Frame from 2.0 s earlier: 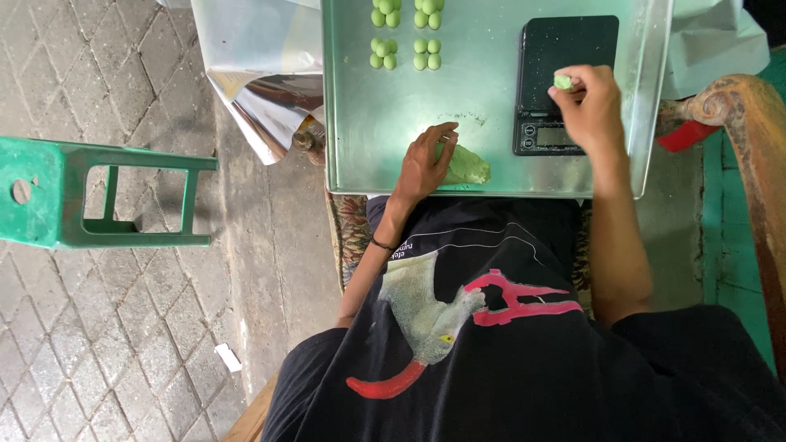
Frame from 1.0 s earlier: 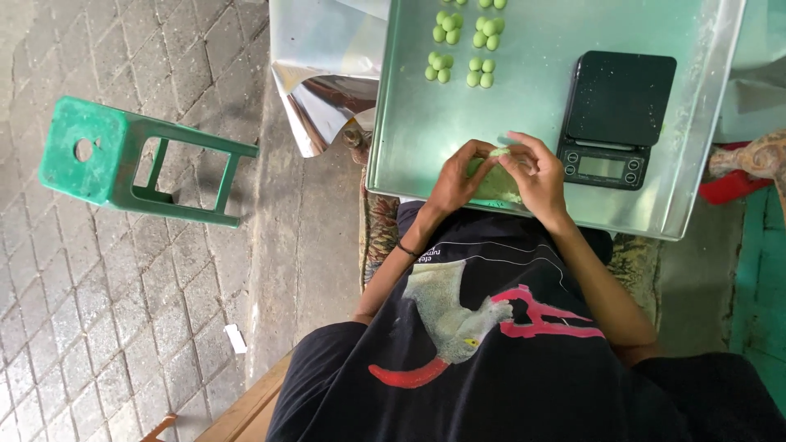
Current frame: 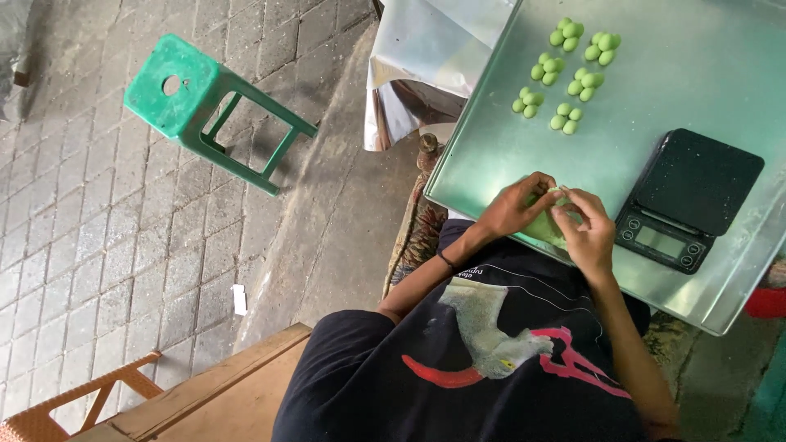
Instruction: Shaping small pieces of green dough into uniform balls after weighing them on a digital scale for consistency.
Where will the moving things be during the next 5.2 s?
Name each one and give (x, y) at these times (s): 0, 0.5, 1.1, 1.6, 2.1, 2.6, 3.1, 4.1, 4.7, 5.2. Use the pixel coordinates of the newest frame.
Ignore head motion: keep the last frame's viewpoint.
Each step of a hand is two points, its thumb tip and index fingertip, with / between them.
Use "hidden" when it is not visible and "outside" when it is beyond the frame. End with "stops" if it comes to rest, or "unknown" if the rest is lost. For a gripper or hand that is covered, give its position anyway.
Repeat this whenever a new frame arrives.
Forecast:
left hand: (563, 200)/(560, 191) (561, 199)/(552, 195) (562, 206)/(555, 203) (559, 198)/(556, 208) (560, 204)/(564, 196) (558, 207)/(563, 188) (556, 199)/(554, 188) (546, 189)/(555, 171) (544, 191)/(555, 173) (548, 200)/(557, 178)
right hand: (558, 206)/(565, 188) (560, 202)/(565, 198) (566, 203)/(573, 196) (562, 202)/(561, 197) (567, 206)/(575, 199) (565, 205)/(571, 186) (545, 234)/(558, 220) (537, 236)/(547, 232) (564, 200)/(571, 184) (552, 199)/(551, 194)

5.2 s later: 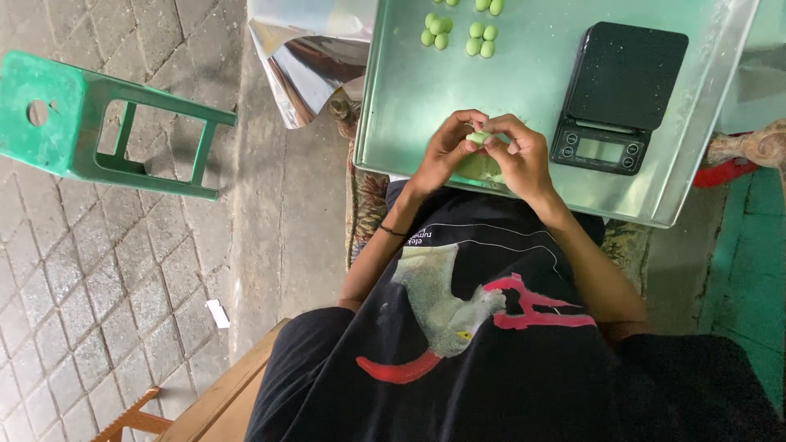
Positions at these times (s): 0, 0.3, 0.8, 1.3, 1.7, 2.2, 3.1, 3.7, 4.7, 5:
small piece of green dough: (478, 138) (483, 130) (489, 123) (486, 129) (491, 135) (477, 121) (484, 136) (480, 127) (484, 131) (494, 130)
left hand: (478, 139)/(482, 111) (482, 138)/(491, 120) (484, 130)/(489, 111) (487, 134)/(489, 114) (489, 142)/(493, 128) (476, 125)/(485, 105) (488, 140)/(489, 118) (487, 134)/(488, 116) (487, 141)/(485, 117) (491, 141)/(498, 117)
right hand: (483, 136)/(480, 130) (490, 133)/(492, 130) (497, 130)/(501, 117) (497, 132)/(499, 124) (505, 136)/(502, 134) (505, 166)/(507, 160) (494, 145)/(499, 134) (539, 131)/(535, 128) (498, 133)/(496, 123) (499, 131)/(509, 120)

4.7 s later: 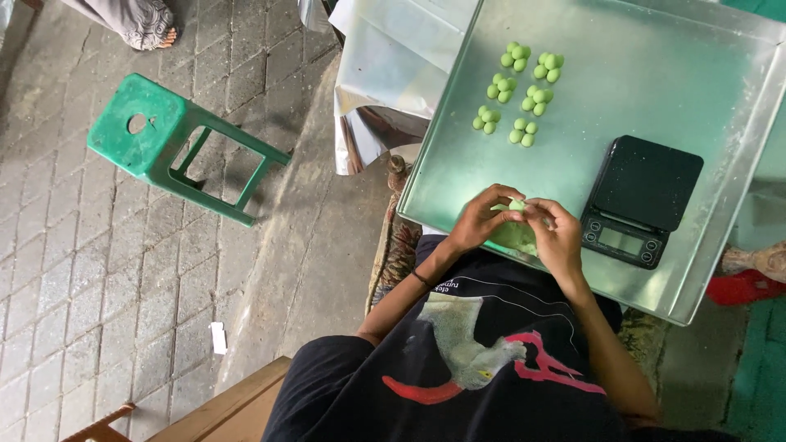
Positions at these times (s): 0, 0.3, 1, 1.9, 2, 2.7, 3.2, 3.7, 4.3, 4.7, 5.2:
right hand: (529, 209)/(528, 201) (530, 208)/(539, 201) (520, 231)/(529, 220) (510, 249)/(519, 240) (510, 247)/(517, 242) (541, 207)/(547, 199) (522, 208)/(525, 201) (524, 208)/(528, 201) (527, 209)/(526, 205) (527, 214)/(527, 212) (515, 210)/(518, 199)

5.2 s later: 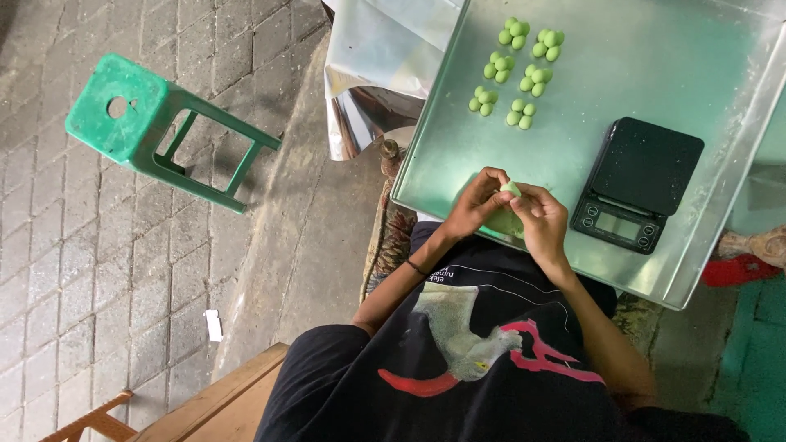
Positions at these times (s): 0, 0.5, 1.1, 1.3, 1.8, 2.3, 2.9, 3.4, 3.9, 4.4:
small piece of green dough: (510, 189) (514, 197) (509, 192) (509, 196) (515, 199) (511, 198) (516, 194) (518, 196) (498, 181) (492, 183)
left hand: (508, 193)/(509, 182) (504, 191)/(508, 184) (507, 196)/(508, 184) (508, 196)/(510, 185) (510, 196)/(515, 186) (509, 195)/(512, 187) (516, 196)/(516, 181) (521, 206)/(524, 189) (493, 183)/(510, 173) (491, 180)/(505, 180)
right hand: (511, 196)/(515, 185) (509, 201)/(526, 187) (511, 198)/(515, 189) (516, 193)/(514, 192) (521, 193)/(524, 189) (518, 192)/(518, 192) (525, 190)/(525, 189) (527, 192)/(530, 194) (546, 191)/(551, 187) (514, 238)/(515, 229)

